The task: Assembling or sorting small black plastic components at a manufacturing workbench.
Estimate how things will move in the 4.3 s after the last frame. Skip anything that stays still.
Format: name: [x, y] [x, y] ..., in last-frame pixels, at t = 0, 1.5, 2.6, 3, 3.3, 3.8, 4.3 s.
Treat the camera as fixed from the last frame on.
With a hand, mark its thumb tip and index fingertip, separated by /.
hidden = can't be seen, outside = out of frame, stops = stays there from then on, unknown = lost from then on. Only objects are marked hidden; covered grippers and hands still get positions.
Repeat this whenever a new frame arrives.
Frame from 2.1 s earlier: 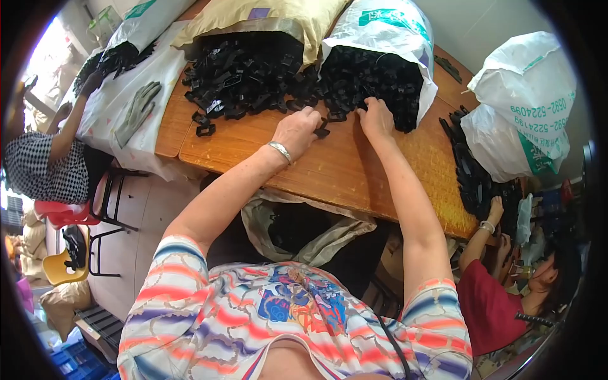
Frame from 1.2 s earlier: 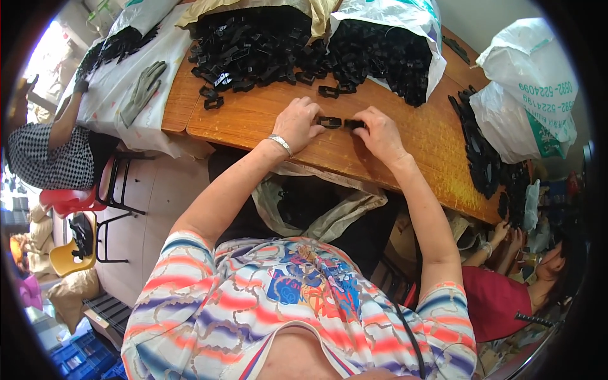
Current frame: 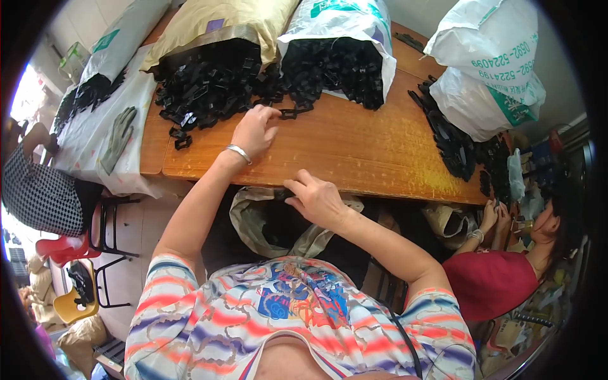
black plastic buckle frame: [287, 114] [297, 146] [295, 151] [298, 155] hidden hidden hidden
black plastic buckle insert: hidden [328, 145] [301, 152] [302, 155] hidden hidden hidden
black plastic buckle frame: hidden hidden hidden hidden hidden [278, 100] [298, 144]
black plastic buckle insert: hidden [333, 122] [333, 122] [333, 122] [333, 122] [339, 113] [322, 148]
left hand: [273, 126]/[277, 115] [298, 155]/[297, 135] [292, 157]/[292, 146] [292, 160]/[295, 149] [265, 106]/[272, 99] [277, 106]/[277, 91] [289, 150]/[289, 138]
right hand: [289, 200]/[288, 184] [328, 149]/[328, 138] [309, 158]/[303, 148] [313, 164]/[306, 152] [307, 196]/[303, 184] [336, 115]/[339, 108] [324, 150]/[324, 142]

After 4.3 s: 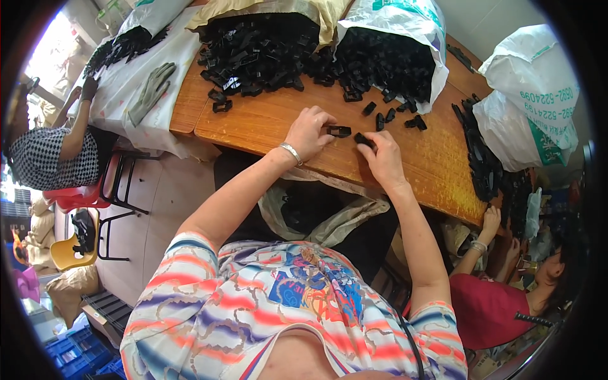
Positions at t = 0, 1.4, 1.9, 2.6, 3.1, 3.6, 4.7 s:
black plastic buckle frame: [352, 97] [357, 96] [352, 110] [343, 123] [338, 126] [332, 124] hidden
black plastic buckle insert: [379, 122] [379, 122] [373, 111] [363, 126] [349, 126] [335, 125] hidden
black plastic buckle insert: hidden hidden hidden hidden hidden [385, 121] [377, 139]
left hand: [330, 135]/[331, 123] [353, 100]/[350, 90] [343, 111]/[349, 103] [338, 127]/[338, 118] [334, 133]/[333, 119] [331, 129]/[332, 118] [343, 109]/[340, 96]
right hand: [364, 142]/[365, 135] [354, 143]/[354, 139] [366, 111]/[372, 108] [362, 131]/[367, 122] [349, 131]/[350, 122] [344, 138]/[344, 129] [378, 147]/[387, 140]

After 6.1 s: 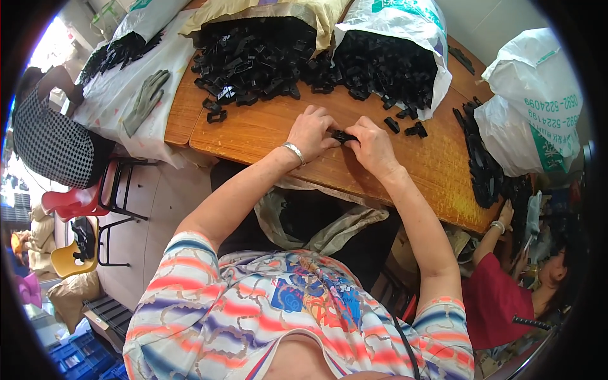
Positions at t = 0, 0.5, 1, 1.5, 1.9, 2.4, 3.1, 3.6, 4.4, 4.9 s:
black plastic buckle frame: [339, 136] [325, 175] hidden hidden hidden hidden hidden hidden hidden hidden
black plastic buckle insert: [350, 138] [329, 178] hidden hidden hidden hidden hidden hidden hidden hidden
black plastic buckle frame: hidden hidden [339, 109] [343, 134] [345, 135] [340, 135] [340, 135] hidden hidden hidden
black plastic buckle insert: [391, 124] [391, 124] [391, 124] [375, 131] [368, 131] [347, 137] [344, 137] hidden hidden hidden
black plastic buckle insert: hidden hidden hidden hidden [412, 130] [412, 130] [412, 130] [412, 130] [407, 131] [363, 137]
left hand: [334, 141]/[334, 129] [319, 122]/[327, 118] [329, 108]/[334, 108] [336, 138]/[337, 122] [335, 138]/[336, 127] unknown
right hand: [350, 142]/[347, 130] [331, 183]/[331, 168] [375, 150]/[375, 144] [375, 130]/[375, 125] [367, 137]/[368, 125] [350, 142]/[350, 134] [350, 148]/[350, 137] [325, 206]/[325, 190] [410, 136]/[411, 129] [365, 140]/[365, 133]

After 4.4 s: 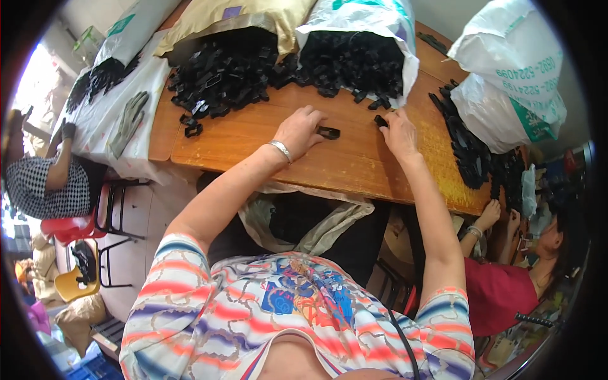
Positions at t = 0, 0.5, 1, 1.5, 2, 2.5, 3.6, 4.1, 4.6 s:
black plastic buckle frame: [328, 133] [325, 132] [324, 131] [323, 127] [299, 196] hidden hidden hidden hidden
black plastic buckle insert: [381, 122] [334, 133] [330, 133] [327, 129] [303, 198] hidden hidden hidden hidden
black plastic buckle frame: hidden hidden hidden hidden hidden [311, 112] [325, 141] [303, 149] [301, 150]
black plastic buckle insert: hidden hidden hidden hidden hidden hidden [344, 155] [315, 149] [312, 151]
left hand: [320, 135]/[322, 123] [318, 136]/[318, 125] [319, 135]/[318, 125] [319, 131]/[317, 121] [284, 94]/[293, 79] [298, 109]/[311, 99] [316, 149]/[314, 146] [302, 157]/[303, 143] [304, 157]/[302, 145]
right hand: [385, 126]/[385, 119] [338, 137]/[337, 129] [338, 135]/[337, 129] [335, 140]/[335, 133] [306, 206]/[306, 192] [319, 201]/[318, 195] [344, 160]/[346, 151] [313, 154]/[314, 143] [313, 153]/[311, 143]

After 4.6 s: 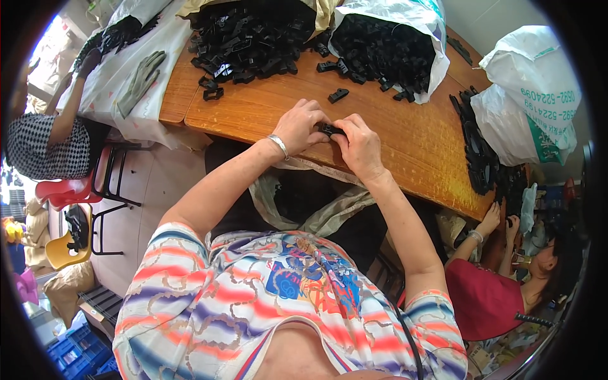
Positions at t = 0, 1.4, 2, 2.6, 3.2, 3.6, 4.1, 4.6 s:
black plastic buckle frame: hidden [338, 133] [339, 129] [332, 128] [332, 157] stops
black plastic buckle insert: hidden [400, 101] [372, 124] [336, 131] [335, 158] stops
black plastic buckle frame: [338, 95] [338, 95] [338, 95] [338, 95] [344, 97] [342, 112] stops
black plastic buckle insert: hidden hidden hidden hidden hidden [391, 88] [366, 123] [364, 122]
left hand: [326, 136]/[326, 124] [333, 140]/[336, 128] [329, 132]/[332, 118] [327, 132]/[331, 121] [337, 105]/[343, 93] [334, 104]/[336, 102] [333, 115]/[335, 101] [335, 115]/[335, 103]
right hand: [337, 134]/[337, 123] [394, 101]/[405, 100] [372, 129]/[374, 121] [340, 141]/[341, 126] [386, 96]/[384, 92] [385, 89]/[389, 83] [366, 124]/[370, 117] [367, 125]/[365, 118]

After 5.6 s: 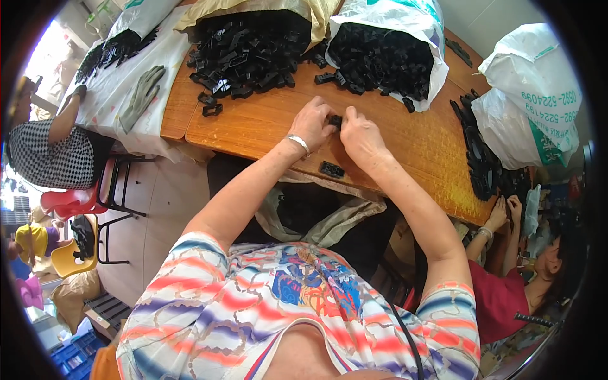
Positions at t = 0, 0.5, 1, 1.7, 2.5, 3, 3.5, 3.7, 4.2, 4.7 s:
black plastic buckle frame: [334, 121] [324, 163] stops
black plastic buckle insert: [339, 122] [327, 164] stops
black plastic buckle frame: [325, 78] [325, 78] [331, 97] [338, 113] [335, 116] [336, 126] [335, 162] stops
black plastic buckle insert: hidden hidden [355, 98] [355, 122] [343, 116] [340, 127] [338, 164] stops
black plastic buckle frame: hidden hidden hidden hidden hidden hidden [335, 82] [331, 92] [341, 124] [338, 126]
black plastic buckle insert: hidden hidden hidden hidden hidden hidden hidden [356, 79] [357, 97] [343, 110]
left hand: [331, 125]/[331, 115] [320, 121]/[333, 112] [327, 95]/[326, 91] [328, 116]/[329, 104] [330, 121]/[330, 109] [325, 121]/[334, 115] [334, 85]/[335, 79] [335, 97]/[329, 90] [336, 125]/[339, 112] [337, 110]/[338, 100]
right hand: [349, 131]/[350, 127] [349, 139]/[358, 138] [353, 103]/[359, 90] [358, 125]/[355, 116] [342, 118]/[342, 111] [343, 133]/[343, 123] [358, 101]/[360, 95] [353, 83]/[357, 73] [353, 103]/[358, 98] [340, 120]/[343, 103]

